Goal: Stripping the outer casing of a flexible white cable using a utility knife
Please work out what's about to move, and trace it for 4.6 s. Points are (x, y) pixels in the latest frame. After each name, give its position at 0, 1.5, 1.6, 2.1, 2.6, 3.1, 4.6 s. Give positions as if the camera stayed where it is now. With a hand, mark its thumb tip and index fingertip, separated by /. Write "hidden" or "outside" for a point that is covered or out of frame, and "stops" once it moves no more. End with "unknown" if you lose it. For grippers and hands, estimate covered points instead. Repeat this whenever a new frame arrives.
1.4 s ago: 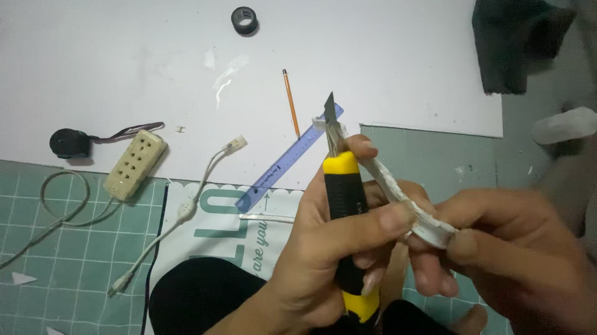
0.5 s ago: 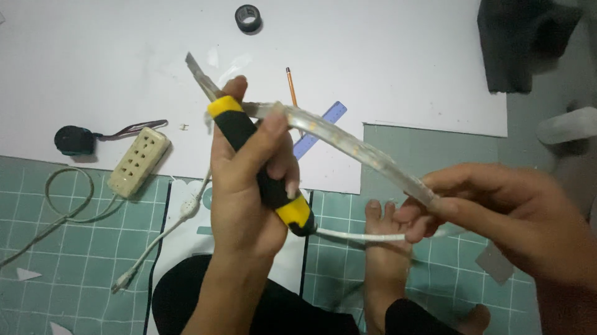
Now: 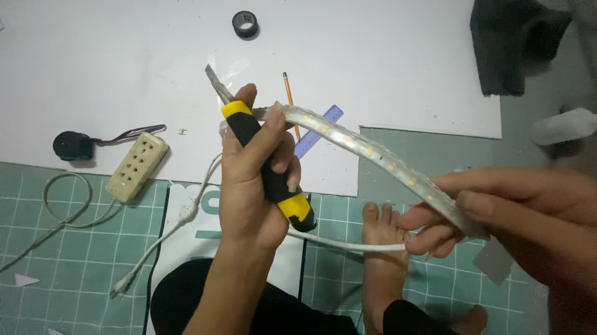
yellow and black utility knife: (259, 151) (266, 150) (267, 150) (318, 167) (318, 165) (320, 166) (334, 206)
white flexible LED strip cable: (415, 183) (402, 190) (402, 190) (393, 194) (387, 202) (396, 191) (389, 168)
left hand: (272, 116)/(255, 84) (264, 113)/(258, 84) (268, 111)/(260, 83) (370, 165)/(340, 129) (356, 155)/(338, 116) (355, 168)/(355, 92) (373, 207)/(357, 110)
right hand: (481, 200)/(423, 187) (444, 202)/(398, 180) (444, 201)/(397, 181) (413, 193)/(384, 179) (411, 212)/(369, 212) (410, 211)/(375, 189) (402, 197)/(388, 168)

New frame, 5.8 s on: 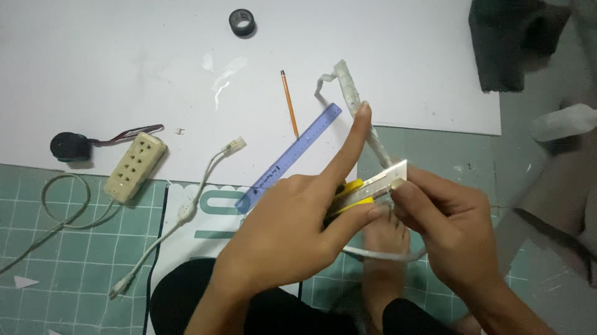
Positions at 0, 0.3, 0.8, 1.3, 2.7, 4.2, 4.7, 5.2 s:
yellow and black utility knife: (336, 202) (333, 204) (328, 201) (312, 206) (341, 203) (322, 204) (326, 207) (328, 209)
white flexible LED strip cable: (385, 160) (380, 166) (376, 168) (364, 177) (379, 163) (368, 168) (373, 168) (375, 167)
left hand: (375, 203)/(360, 105) (375, 204)/(353, 111) (370, 207)/(368, 119) (353, 223)/(363, 133) (367, 207)/(360, 131) (354, 217)/(350, 133) (360, 221)/(355, 138) (366, 222)/(359, 137)
right hand: (404, 192)/(388, 170) (401, 194)/(387, 172) (399, 194)/(382, 175) (386, 202)/(350, 183) (391, 191)/(380, 163) (379, 195)/(369, 169) (384, 199)/(383, 168) (389, 197)/(379, 165)

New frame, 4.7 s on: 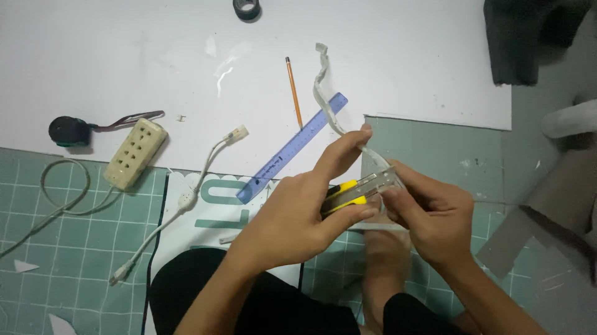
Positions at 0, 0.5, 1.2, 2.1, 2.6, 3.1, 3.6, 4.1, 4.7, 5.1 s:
yellow and black utility knife: (331, 200) (333, 202) (345, 197) (352, 198) (355, 200) (360, 199) (339, 198) (334, 203) (339, 203) (326, 189)
left hand: (366, 215)/(363, 130) (372, 217)/(367, 129) (376, 203)/(367, 124) (377, 201)/(372, 129) (381, 199)/(364, 128) (384, 200)/(359, 134) (373, 202)/(365, 122) (375, 214)/(368, 126) (372, 210)/(371, 126) (363, 196)/(364, 120)
right hand: (390, 194)/(390, 162) (395, 192)/(386, 159) (399, 188)/(387, 159) (400, 186)/(395, 159) (400, 185)/(394, 159) (401, 178)/(396, 153) (405, 177)/(379, 146) (385, 192)/(375, 158) (384, 190)/(378, 158) (393, 192)/(386, 155)

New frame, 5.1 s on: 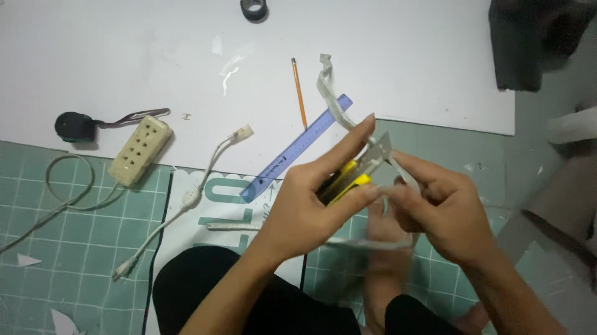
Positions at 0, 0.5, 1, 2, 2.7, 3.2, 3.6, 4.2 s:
yellow and black utility knife: (332, 189) (300, 158) (309, 165) (306, 161) (292, 156) (254, 144) (273, 143) (273, 143)
white flexible LED strip cable: (396, 167) (373, 158) (372, 164) (375, 173) (371, 167) (347, 148) (340, 129) (336, 134)
left hand: (369, 197)/(370, 122) (340, 150)/(315, 101) (353, 159)/(332, 128) (347, 158)/(331, 121) (318, 136)/(300, 106) (261, 106)/(248, 88) (301, 119)/(282, 94) (305, 120)/(285, 103)
right hand: (398, 194)/(390, 157) (392, 200)/(376, 188) (405, 185)/(371, 187) (439, 194)/(409, 191) (409, 217)/(387, 176) (416, 198)/(407, 158) (392, 153)/(393, 142) (393, 163)/(384, 155)

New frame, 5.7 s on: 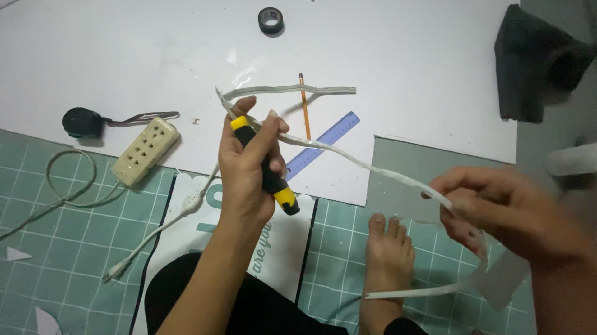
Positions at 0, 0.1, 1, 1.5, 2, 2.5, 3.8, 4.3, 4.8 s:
yellow and black utility knife: (258, 154) (249, 151) (315, 175) (352, 215) (355, 218) (359, 222) (302, 173) (306, 173) (322, 190)
white flexible LED strip cable: (336, 151) (337, 148) (341, 153) (335, 142) (335, 142) (339, 132) (323, 149) (327, 149) (334, 136)
left hand: (270, 118)/(254, 97) (262, 113)/(246, 93) (351, 166)/(343, 144) (394, 213)/(359, 134) (394, 216)/(369, 140) (397, 224)/(387, 155) (341, 162)/(318, 119) (342, 160)/(316, 112) (363, 181)/(329, 107)
right hand: (456, 202)/(428, 199) (471, 193)/(437, 190) (410, 204)/(384, 190) (433, 181)/(391, 162) (429, 216)/(384, 172) (409, 223)/(392, 194) (418, 184)/(377, 205) (399, 208)/(377, 193) (401, 209)/(376, 183)

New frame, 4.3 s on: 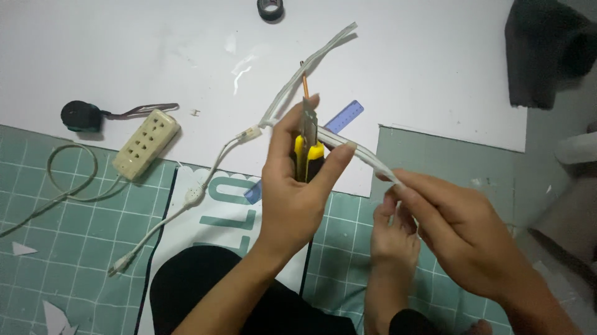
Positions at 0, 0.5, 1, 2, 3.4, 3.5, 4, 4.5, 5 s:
yellow and black utility knife: (309, 165) (327, 182) (342, 208) (346, 210) (276, 148) (275, 147) (306, 168) (367, 215) (368, 220)
white flexible LED strip cable: (331, 139) (338, 125) (336, 119) (337, 122) (331, 145) (331, 145) (326, 109) stops
left hand: (347, 151)/(319, 99) (370, 173)/(334, 94) (391, 210)/(345, 103) (393, 207)/(349, 102) (316, 131)/(286, 97) (315, 129)/(286, 97) (356, 162)/(301, 91) (409, 216)/(360, 121) (409, 218)/(364, 123)
right hand: (407, 200)/(383, 184) (409, 201)/(382, 173) (416, 211)/(384, 209) (413, 206)/(407, 184) (446, 204)/(412, 207) (446, 205)/(415, 203) (442, 171)/(395, 165) (451, 194)/(393, 168) (431, 201)/(405, 170)

